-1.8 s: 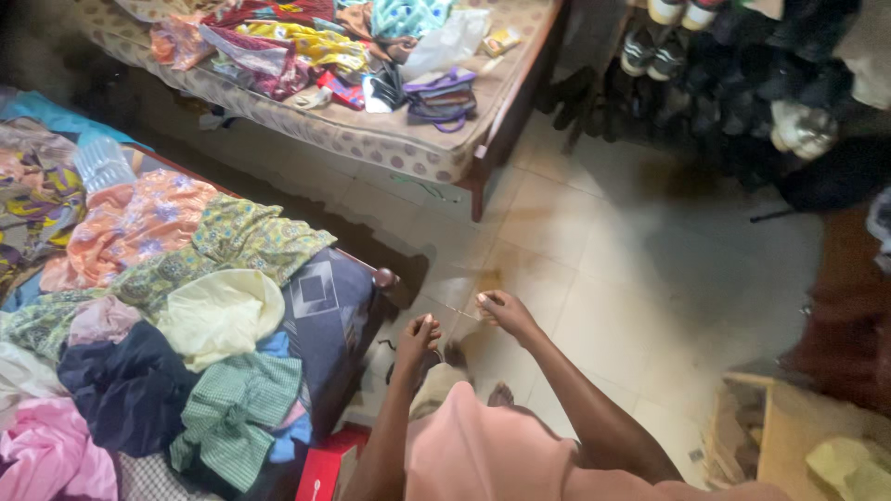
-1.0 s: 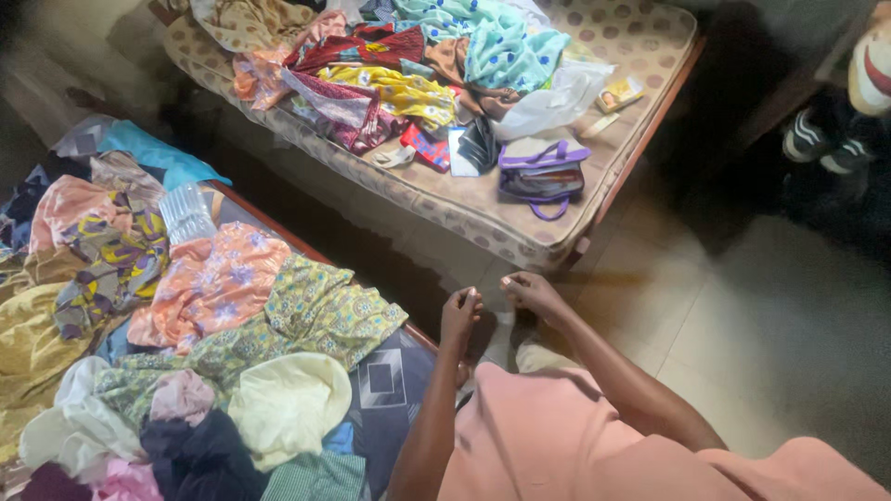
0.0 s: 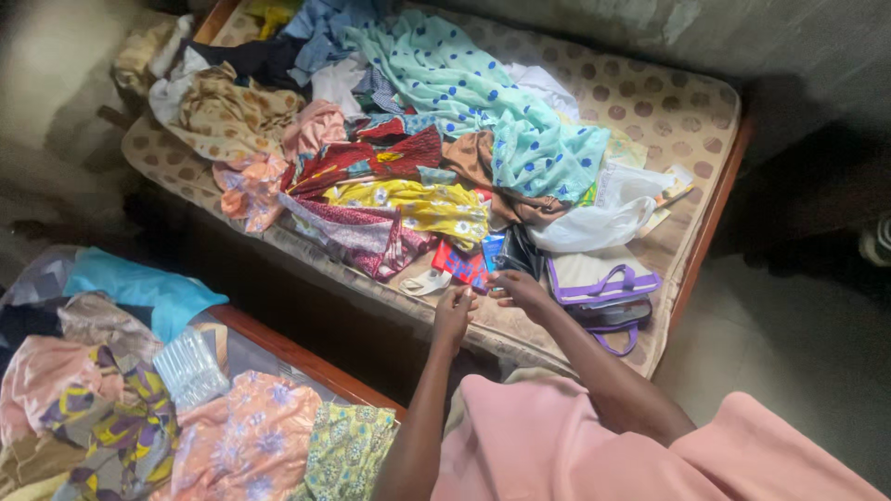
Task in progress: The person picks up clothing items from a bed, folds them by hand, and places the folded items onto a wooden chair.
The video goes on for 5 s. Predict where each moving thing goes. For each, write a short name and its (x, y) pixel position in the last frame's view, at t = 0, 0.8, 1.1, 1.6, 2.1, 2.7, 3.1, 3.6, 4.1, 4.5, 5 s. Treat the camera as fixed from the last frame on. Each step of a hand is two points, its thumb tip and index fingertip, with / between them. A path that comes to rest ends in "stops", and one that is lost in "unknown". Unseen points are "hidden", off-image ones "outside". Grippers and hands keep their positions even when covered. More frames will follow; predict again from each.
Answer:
mint green cloth with blue dots: (487, 104) (489, 134) (484, 130) (458, 120) (432, 129) (495, 212) (513, 233) (451, 289) (438, 300) (423, 318) (415, 335)
left hand: (468, 291)/(470, 289) (497, 198)/(494, 198) (501, 182)/(487, 171) (484, 155)/(479, 131) (473, 165)/(457, 146) (444, 216)/(454, 190) (391, 218)/(405, 216) (344, 352)/(342, 339) (425, 406)/(404, 394) (348, 451)/(357, 437) (339, 476)/(347, 466)
right hand: (494, 274)/(488, 280) (539, 137)/(572, 132) (528, 135)/(530, 137) (511, 152)/(508, 148) (456, 186)/(455, 171) (511, 220)/(495, 216) (562, 240)/(546, 234) (465, 245)/(452, 247) (431, 334)/(420, 342) (436, 356)/(425, 365) (441, 405)/(437, 392)

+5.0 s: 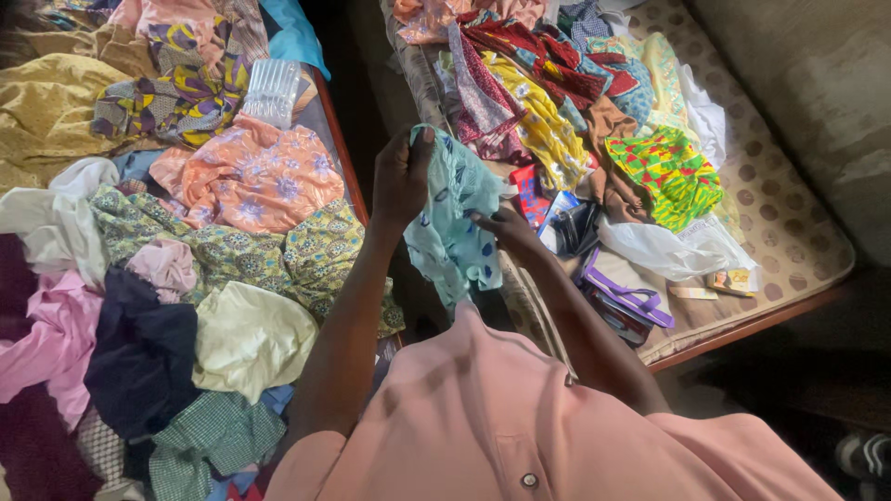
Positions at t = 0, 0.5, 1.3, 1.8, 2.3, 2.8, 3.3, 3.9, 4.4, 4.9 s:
mint green cloth with blue dots: (452, 212) (435, 254) (435, 237) (444, 223) (417, 214) (420, 210) (435, 217) (447, 224) (453, 217) (461, 218)
left hand: (429, 133)/(431, 142) (458, 171)/(442, 175) (395, 184)/(370, 187) (320, 216)/(317, 216) (256, 166)/(261, 176) (242, 164)/(247, 167) (312, 151)/(319, 159) (439, 183)/(437, 184) (452, 201)/(446, 190) (448, 228)/(459, 215)
right hand: (477, 218)/(475, 216) (447, 196)/(448, 172) (496, 196)/(491, 180) (559, 146)/(557, 157) (547, 201)/(545, 180) (577, 189)/(576, 175) (573, 141)/(556, 144) (456, 180)/(451, 186) (455, 164)/(452, 177) (474, 151)/(473, 157)

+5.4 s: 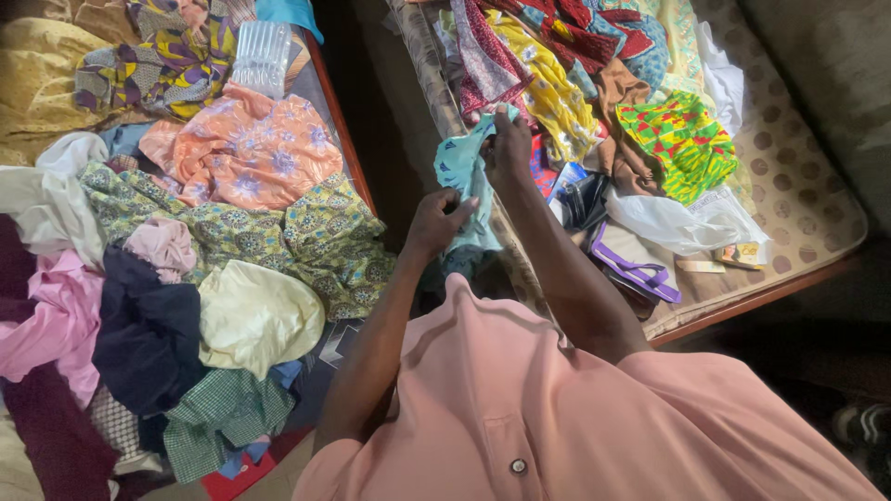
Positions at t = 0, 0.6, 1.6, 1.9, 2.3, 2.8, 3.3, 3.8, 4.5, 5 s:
mint green cloth with blue dots: (468, 181) (459, 207) (445, 214) (454, 210) (469, 168) (447, 177) (390, 213) (347, 194) (419, 115) (339, 119)
left hand: (476, 201)/(464, 213) (437, 177)/(434, 174) (439, 167)/(435, 156) (471, 183)/(463, 158) (458, 175)/(456, 165) (381, 121)/(387, 119) (356, 143)/(359, 132) (259, 95)/(257, 92) (275, 38)/(279, 15) (208, 35)/(194, 31)
right hand: (500, 109)/(499, 119) (483, 139)/(487, 151) (433, 122)/(434, 119) (458, 109)/(469, 110) (499, 99)/(505, 101) (485, 187)/(509, 127) (396, 201)/(379, 148) (436, 274)/(430, 250) (570, 99)/(582, 76) (434, 231)/(453, 216)

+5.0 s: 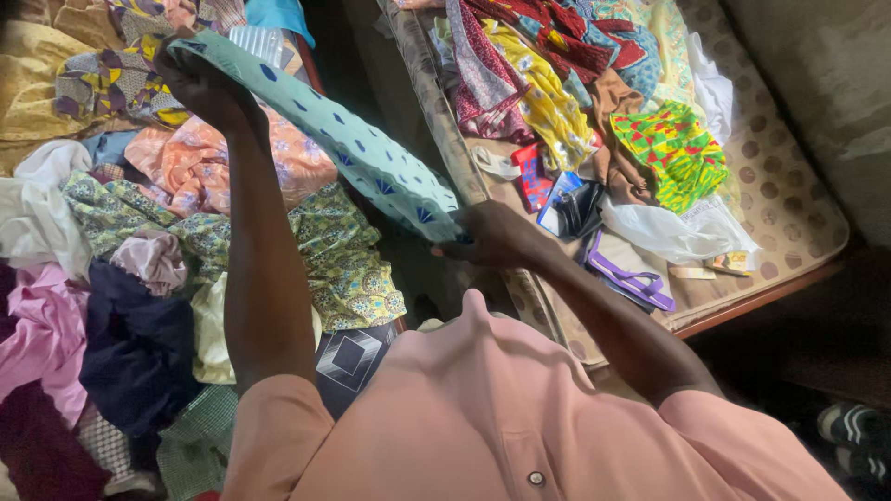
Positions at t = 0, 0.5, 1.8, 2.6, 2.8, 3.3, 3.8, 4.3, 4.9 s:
mint green cloth with blue dots: (341, 139) (436, 136) (440, 225) (312, 155) (382, 161) (472, 181) (465, 138) (462, 203) (455, 234)
left hand: (202, 51)/(187, 47) (274, 71)/(273, 73) (424, 199)/(416, 191) (255, 68)/(258, 63) (341, 78)/(333, 58) (411, 108)/(416, 103) (428, 161)/(418, 116) (420, 201)/(415, 180) (409, 223)/(406, 214)
right hand: (440, 254)/(458, 237) (592, 72)/(592, 59) (465, 220)/(466, 203) (328, 200)/(352, 197) (395, 191)/(410, 181) (552, 177)/(570, 131) (554, 122)/(548, 97) (515, 171)/(507, 171) (510, 202)/(503, 192)

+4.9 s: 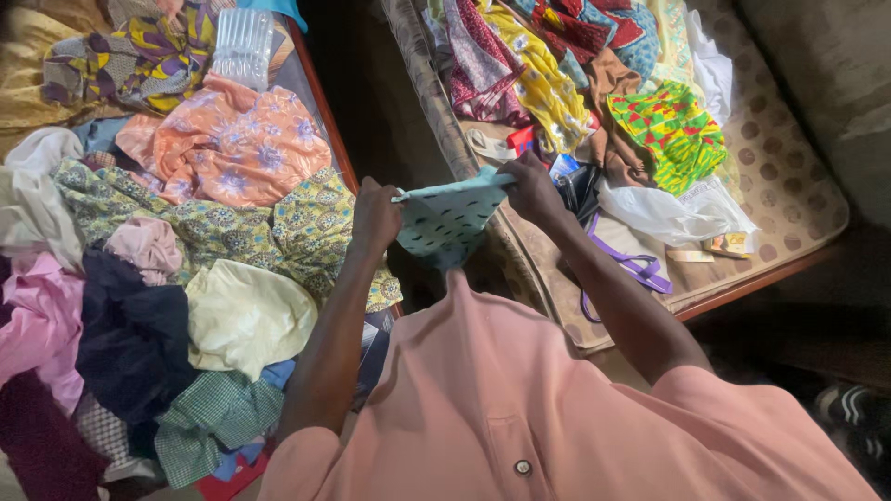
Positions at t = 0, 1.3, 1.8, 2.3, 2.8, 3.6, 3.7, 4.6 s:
mint green cloth with blue dots: (448, 216) (440, 222) (438, 215) (419, 226) (425, 230) (429, 196) (433, 179) (461, 209)
left hand: (402, 205)/(399, 196) (394, 197)/(362, 160) (396, 213)/(389, 197) (380, 212)/(382, 206) (382, 198)/(330, 162) (391, 192)/(385, 170) (386, 177)/(375, 161) (407, 184)/(416, 169)
right hand: (503, 182)/(497, 172) (493, 186)/(510, 155) (499, 197)/(503, 180) (467, 208)/(461, 202) (480, 188)/(494, 148) (494, 180)/(504, 168) (508, 159)/(512, 153) (518, 163)/(511, 159)

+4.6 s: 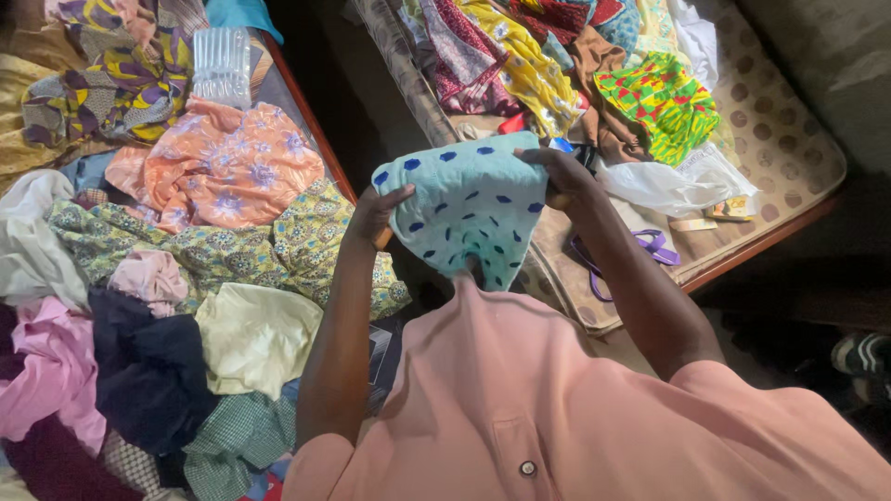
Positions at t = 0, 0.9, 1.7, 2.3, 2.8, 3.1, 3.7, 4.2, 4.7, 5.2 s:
mint green cloth with blue dots: (466, 206) (439, 190) (448, 188) (451, 186) (462, 168) (446, 188) (433, 195) (432, 237) (425, 394) outside
left hand: (410, 187)/(417, 170) (378, 190)/(366, 172) (393, 189)/(385, 168) (385, 183)/(379, 157) (366, 132)/(369, 136) (360, 122)/(363, 129) (396, 208)/(410, 201) (438, 252)/(422, 227) (395, 416)/(377, 400) outside
right hand: (519, 153)/(511, 149) (510, 162)/(510, 144) (503, 158)/(491, 154) (515, 191)/(512, 141) (552, 125)/(550, 113) (506, 176)/(494, 171) (452, 214)/(443, 220) (503, 247)/(486, 245) (433, 361)/(420, 370) outside

